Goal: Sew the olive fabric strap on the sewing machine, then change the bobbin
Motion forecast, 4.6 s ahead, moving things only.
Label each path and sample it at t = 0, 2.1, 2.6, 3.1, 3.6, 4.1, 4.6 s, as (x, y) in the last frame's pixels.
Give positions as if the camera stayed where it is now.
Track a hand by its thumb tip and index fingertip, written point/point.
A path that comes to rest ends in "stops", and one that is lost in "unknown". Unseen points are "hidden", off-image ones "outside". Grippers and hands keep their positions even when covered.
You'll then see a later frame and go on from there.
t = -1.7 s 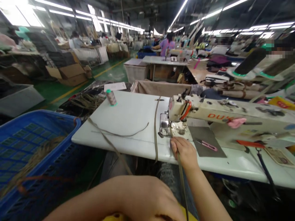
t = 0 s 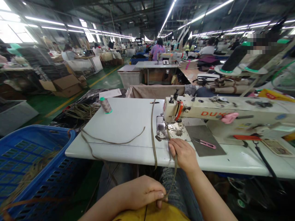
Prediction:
left hand: (164, 195)/(162, 206) (162, 186)/(164, 179) (157, 189)/(154, 191) (154, 203)/(156, 187) (160, 181)/(161, 183) (154, 196)/(154, 185) (163, 182)/(165, 187)

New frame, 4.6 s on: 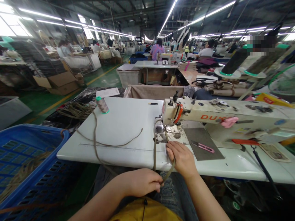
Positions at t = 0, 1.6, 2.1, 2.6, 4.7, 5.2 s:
long olive fabric strap: (174, 163) hidden (171, 159) (169, 159) (166, 167) (175, 164)
small dark metal tool: (153, 103) hidden (133, 123) hidden hidden hidden

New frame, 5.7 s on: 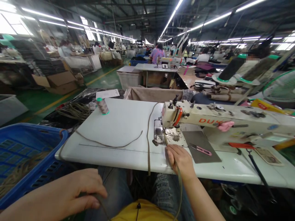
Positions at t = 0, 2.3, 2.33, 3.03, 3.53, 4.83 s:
long olive fabric strap: (177, 169) (172, 166) (172, 166) (172, 166) (171, 167) (170, 164)
left hand: (98, 204)/(106, 198) (147, 186)/(147, 179) (147, 185)/(147, 180) (151, 181)/(153, 186) (155, 192)/(160, 189) outside

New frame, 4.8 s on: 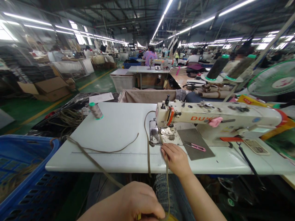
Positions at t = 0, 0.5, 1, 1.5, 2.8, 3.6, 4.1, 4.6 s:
long olive fabric strap: (166, 163) (167, 163) (168, 169) (170, 175) (170, 171) (166, 163) (170, 170) (170, 170)

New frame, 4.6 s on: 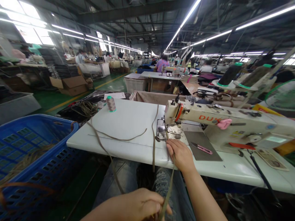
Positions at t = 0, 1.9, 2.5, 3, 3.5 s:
left hand: (162, 211)/(171, 217) (153, 193)/(154, 185) (156, 181)/(157, 181) (148, 179)/(149, 182) (151, 183)/(148, 185)

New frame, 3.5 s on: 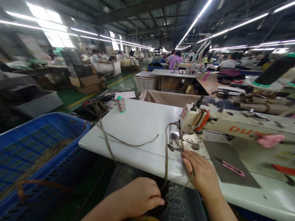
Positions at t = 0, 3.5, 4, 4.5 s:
long olive fabric strap: (192, 175) (191, 177) (190, 176) (185, 174)
left hand: (163, 205)/(159, 205) (158, 199)/(155, 184) unknown

